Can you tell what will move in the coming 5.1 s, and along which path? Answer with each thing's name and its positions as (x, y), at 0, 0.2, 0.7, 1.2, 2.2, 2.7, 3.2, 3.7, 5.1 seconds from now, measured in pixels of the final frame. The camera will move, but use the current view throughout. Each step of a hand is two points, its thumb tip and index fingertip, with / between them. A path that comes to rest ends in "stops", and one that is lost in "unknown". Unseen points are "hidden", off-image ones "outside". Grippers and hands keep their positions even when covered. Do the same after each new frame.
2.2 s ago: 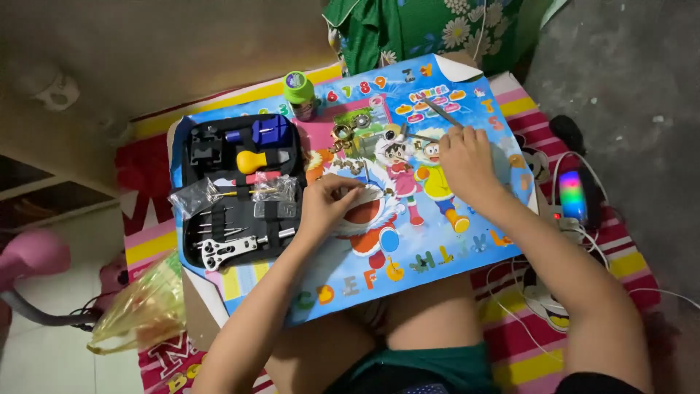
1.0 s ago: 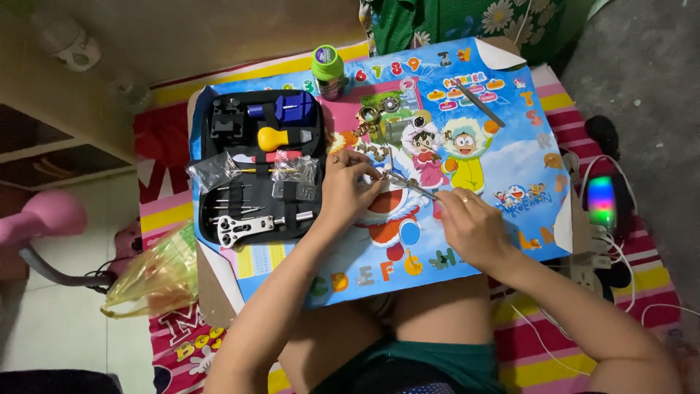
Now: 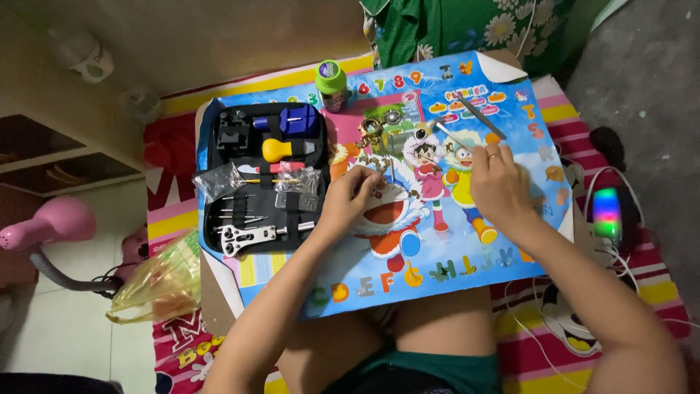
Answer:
left hand: (379, 177)/(382, 182) (378, 176)/(381, 183) (383, 184)/(386, 188) (370, 171)/(376, 175) (385, 192)/(383, 187) (385, 199)/(386, 192) (386, 202)/(385, 198) (385, 202)/(385, 198) (392, 183)/(390, 176)
right hand: (477, 157)/(477, 153) (476, 159)/(476, 161) (400, 173)/(395, 170) (463, 163)/(454, 152) (412, 166)/(405, 162) (404, 184)/(400, 183) (401, 188)/(397, 187) (401, 189)/(395, 189) (396, 192)/(393, 189)

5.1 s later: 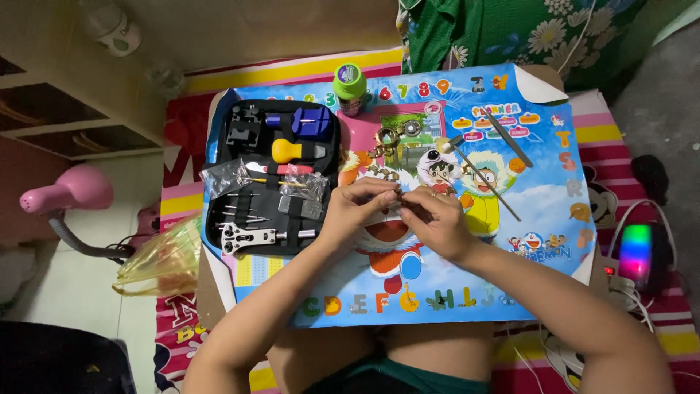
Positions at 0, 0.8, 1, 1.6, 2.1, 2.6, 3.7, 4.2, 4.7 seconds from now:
small jar with green lid: (350, 89) (350, 89) (350, 89) (350, 89) (350, 89) (460, 172) hidden hidden hidden
left hand: (398, 197)/(396, 189) (382, 182)/(381, 178) (394, 191)/(390, 182) (382, 200)/(391, 178) (366, 189)/(366, 166) (369, 203)/(376, 183) (358, 328)/(356, 332) unknown
right hand: (401, 207)/(398, 203) (409, 199)/(407, 201) (404, 197)/(403, 197) (404, 196)/(401, 187) (357, 101)/(371, 60) (424, 174)/(465, 134) outside outside outside

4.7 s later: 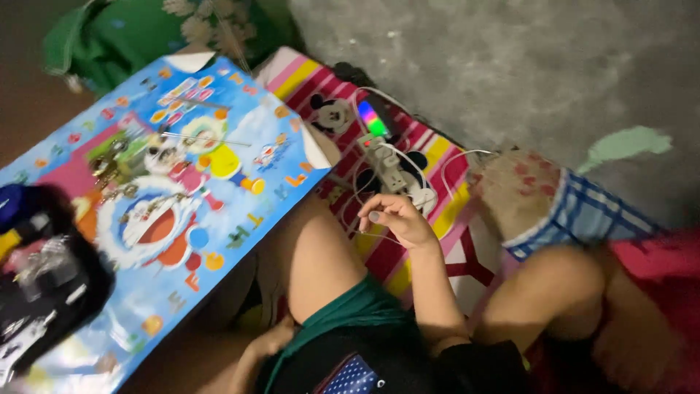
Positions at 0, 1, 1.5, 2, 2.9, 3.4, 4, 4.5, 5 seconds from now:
bunch of metal wristwatches: (108, 164) (108, 164) (108, 164) (108, 164) (108, 164) (108, 164) (94, 132) (100, 129) (110, 129)
right hand: (373, 219)/(363, 215) (315, 208)/(302, 210) (247, 221)/(240, 217) (212, 255)/(225, 228) (151, 267)/(114, 257) (146, 235)/(111, 210) (124, 193)/(102, 156) (142, 200)/(119, 163) (147, 197)/(115, 165)

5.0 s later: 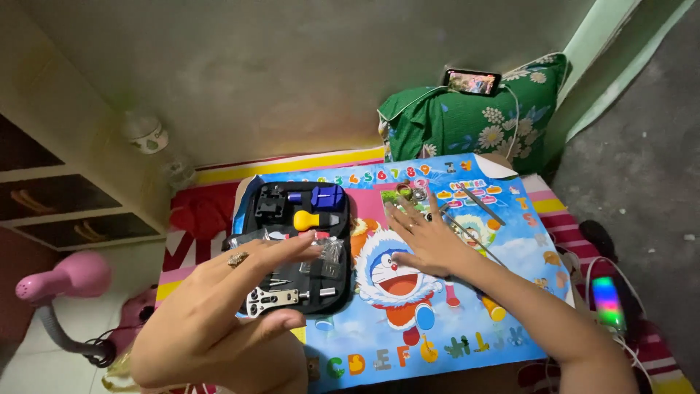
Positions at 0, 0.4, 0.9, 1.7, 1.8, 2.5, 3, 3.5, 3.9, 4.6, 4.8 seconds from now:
small clear plastic bag of pins: (327, 248) (327, 248) (327, 248) (327, 248) (327, 248) (394, 244) (435, 241) (423, 255) (418, 256) stops
bunch of metal wristwatches: (412, 196) (424, 196) (426, 194) (429, 190) (429, 190) (450, 210) stops
left hand: (299, 326)/(308, 239) (331, 323)/(337, 240) (326, 335)/(331, 246) (317, 344)/(324, 255) (320, 338)/(326, 250) (352, 271)/(362, 201) (448, 229)/(433, 238) (415, 251)/(416, 261) (413, 255)/(413, 272) stops
right hand: (391, 255)/(386, 214) (364, 216)/(381, 178) (392, 224)/(408, 184) (411, 223)/(413, 197) (406, 221)/(407, 205) (340, 229)/(328, 219) (426, 247)/(421, 241) (427, 262)/(424, 255) stops

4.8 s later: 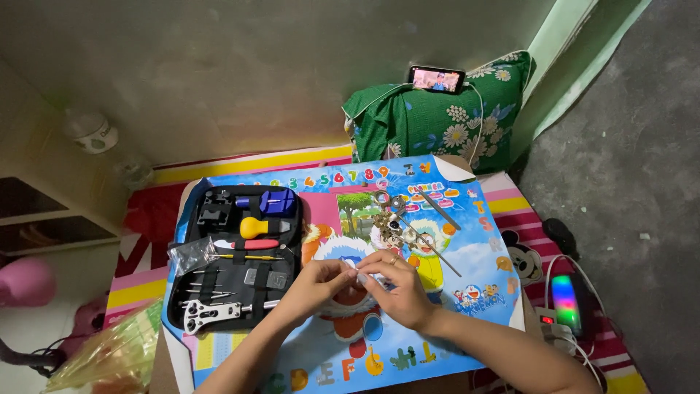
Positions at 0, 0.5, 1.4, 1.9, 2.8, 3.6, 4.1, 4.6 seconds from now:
small clear plastic bag of pins: (357, 275) (363, 278) (360, 275) (359, 272) (364, 290) (353, 271) (343, 255) (326, 253)
left hand: (353, 276)/(355, 287) (354, 275)/(357, 286) (357, 279)/(356, 284) (358, 285)/(358, 285) (346, 288)/(349, 298) (335, 268)/(330, 280) (340, 266)/(331, 231) (352, 264)/(328, 229)
right hand: (364, 280)/(359, 275) (360, 283)/(356, 275) (363, 285)/(357, 275) (365, 280)/(361, 280) (352, 311)/(339, 266) (356, 288)/(347, 249) (359, 267)/(348, 245) (354, 233)/(342, 222)

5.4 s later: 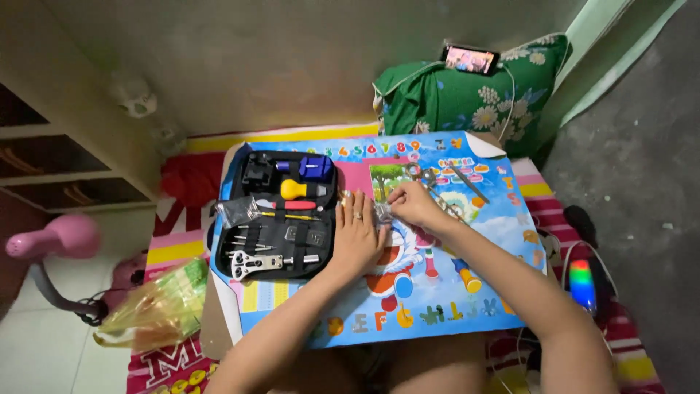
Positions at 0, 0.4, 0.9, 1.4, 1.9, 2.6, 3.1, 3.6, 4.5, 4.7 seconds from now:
small clear plastic bag of pins: (382, 211) (378, 207) (374, 201) (373, 203) (372, 198) (382, 199) (384, 197) (388, 187) (372, 178) (367, 186)
left hand: (388, 228)/(367, 197) (391, 215)/(374, 183) (387, 203)/(378, 197) (385, 207)/(373, 186) (389, 208)/(365, 184) (388, 204)/(378, 187) (386, 201)/(385, 186) (396, 208)/(384, 185) (373, 194)/(365, 185) (368, 187)/(366, 187)
right hand: (394, 208)/(388, 204) (376, 196)/(376, 197) (383, 195)/(388, 192) (379, 201)/(382, 199) (386, 191)/(385, 189) (391, 181)/(393, 179) (390, 181)/(390, 178) (396, 170)/(397, 168) (386, 181)/(387, 166) (373, 204)/(372, 182)

